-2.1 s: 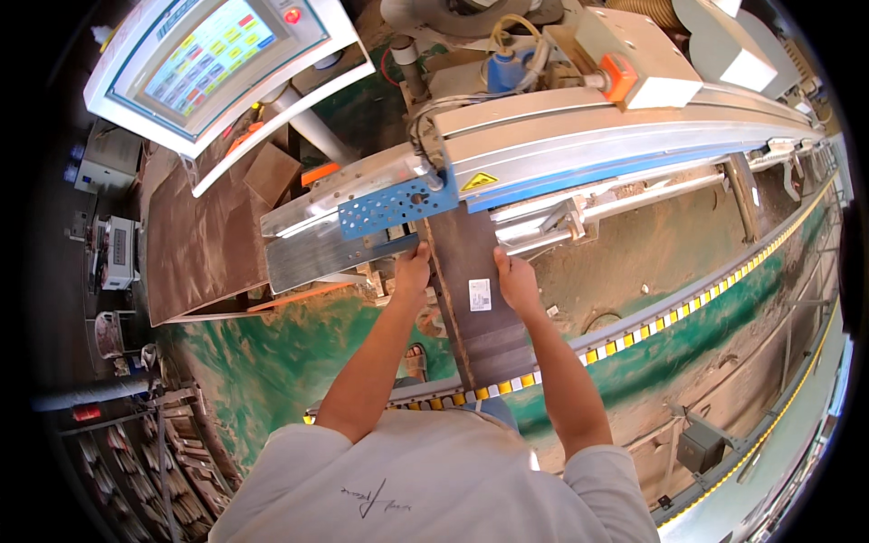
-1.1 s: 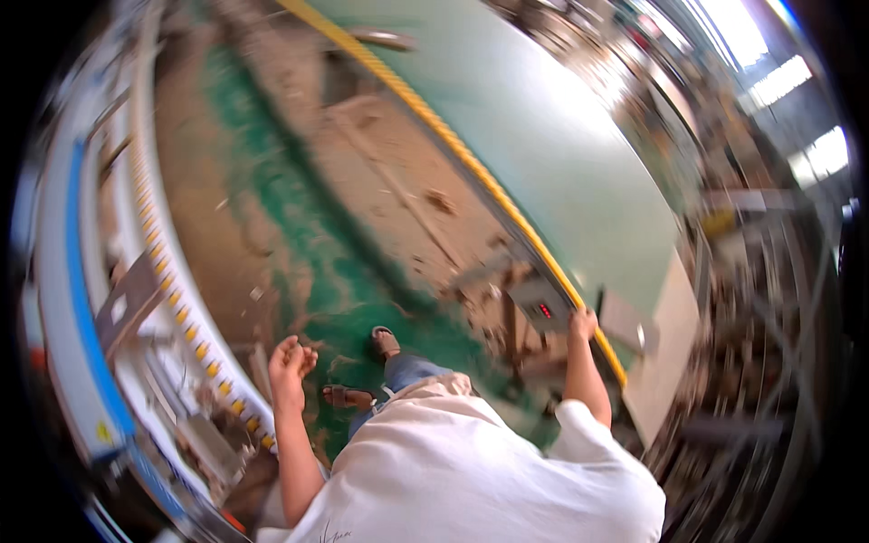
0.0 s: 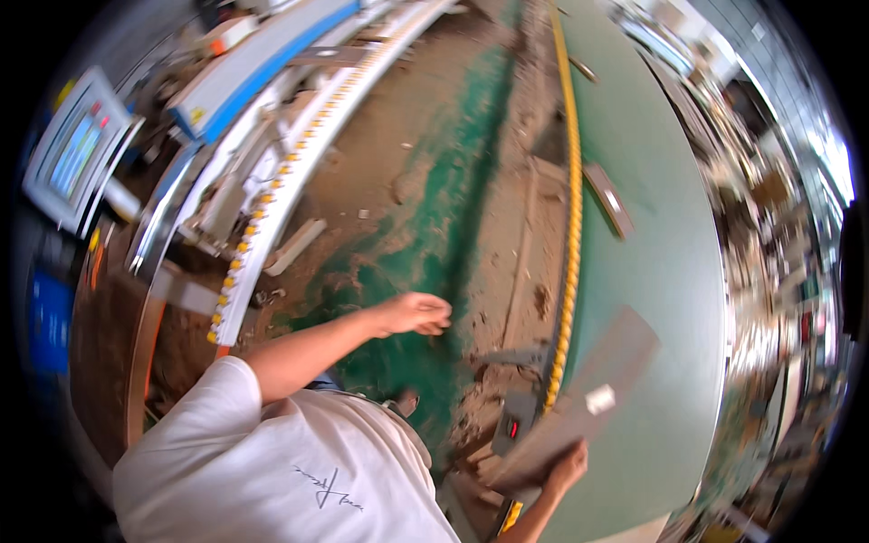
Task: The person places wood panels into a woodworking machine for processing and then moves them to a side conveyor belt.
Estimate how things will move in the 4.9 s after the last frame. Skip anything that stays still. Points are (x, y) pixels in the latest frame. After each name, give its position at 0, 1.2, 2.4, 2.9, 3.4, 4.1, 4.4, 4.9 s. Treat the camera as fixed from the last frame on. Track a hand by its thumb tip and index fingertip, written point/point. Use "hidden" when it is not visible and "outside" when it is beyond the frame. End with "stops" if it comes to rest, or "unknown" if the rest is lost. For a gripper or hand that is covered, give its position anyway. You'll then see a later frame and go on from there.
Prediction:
long dark wood panel with white label: (581, 403) (208, 178) (311, 82) (311, 82) (311, 82) hidden hidden hidden
short dark wood panel with white label: (608, 198) (608, 198) (608, 198) (542, 542) outside outside outside outside
short dark wood panel with white label: (582, 68) (582, 68) (582, 68) (582, 68) (582, 68) (594, 338) (592, 385) (500, 407)
left hand: (445, 308)/(446, 312) (201, 211)/(210, 219) (293, 154)/(301, 161) (332, 318)/(335, 317) (492, 376)/(491, 362) (588, 363)/(617, 349) (578, 395)/(616, 384) (440, 430)/(491, 392)
right hand: (581, 443)/(578, 439) (241, 175)/(258, 187) (529, 285)/(521, 290) outside outside outside outside outside/(479, 536)

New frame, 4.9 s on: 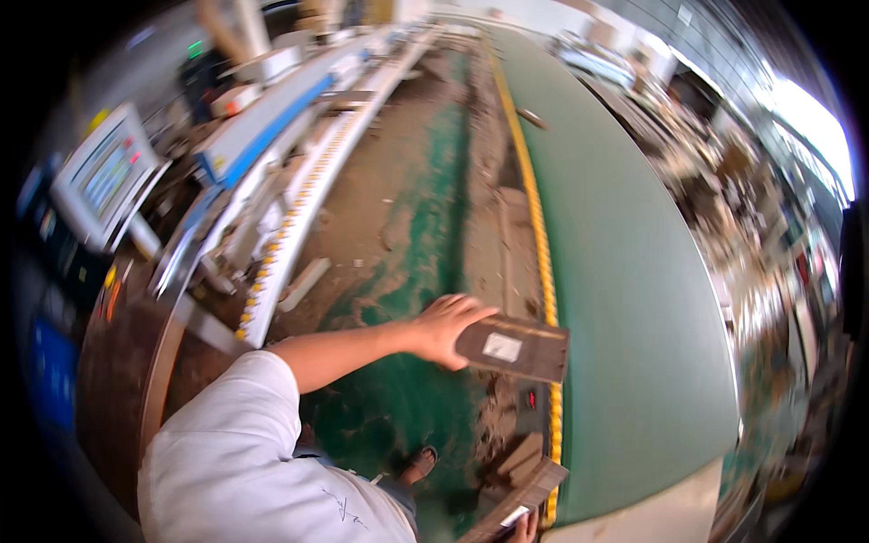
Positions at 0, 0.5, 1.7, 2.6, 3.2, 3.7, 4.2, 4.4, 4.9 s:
short dark wood panel with white label: (515, 506) (217, 302) (182, 229) hidden hidden hidden hidden hidden hidden
short dark wood panel with white label: (508, 348) (193, 361) (151, 388) (253, 289) (264, 285) (264, 291) (254, 307) (258, 297) (275, 286)
left hand: (461, 360)/(492, 309) (160, 377)/(137, 361) (152, 393)/(131, 378) (177, 286)/(162, 274) (161, 393)/(140, 388) (168, 394)/(139, 386) (165, 391)/(141, 391) (163, 388)/(140, 390) (168, 398)/(139, 392)
right hand: (524, 514)/(532, 505) (260, 294)/(268, 288) (215, 241)/(227, 224) (201, 277)/(213, 264) (197, 276)/(213, 259) (198, 278)/(215, 259) (197, 280)/(215, 261) (205, 267)/(222, 247) (229, 230)/(239, 211)

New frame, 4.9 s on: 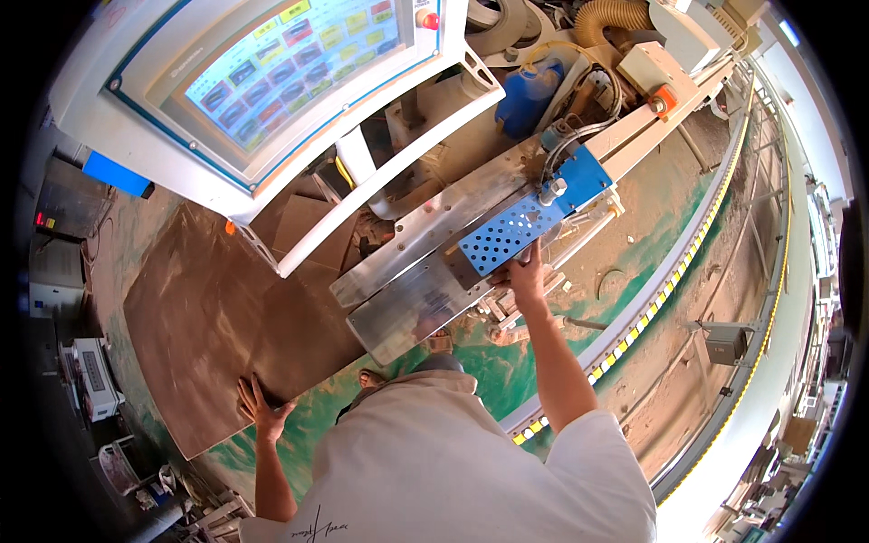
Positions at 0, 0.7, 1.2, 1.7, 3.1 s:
short dark wood panel with white label: hidden hidden outside outside (425, 283)
left hand: (296, 407)/(251, 377) (348, 411)/(348, 401) (359, 433)/(352, 434) (447, 518)/(447, 507) (263, 398)/(275, 409)
right hand: (509, 262)/(537, 233) (478, 484)/(479, 474) outside outside (429, 310)/(454, 288)

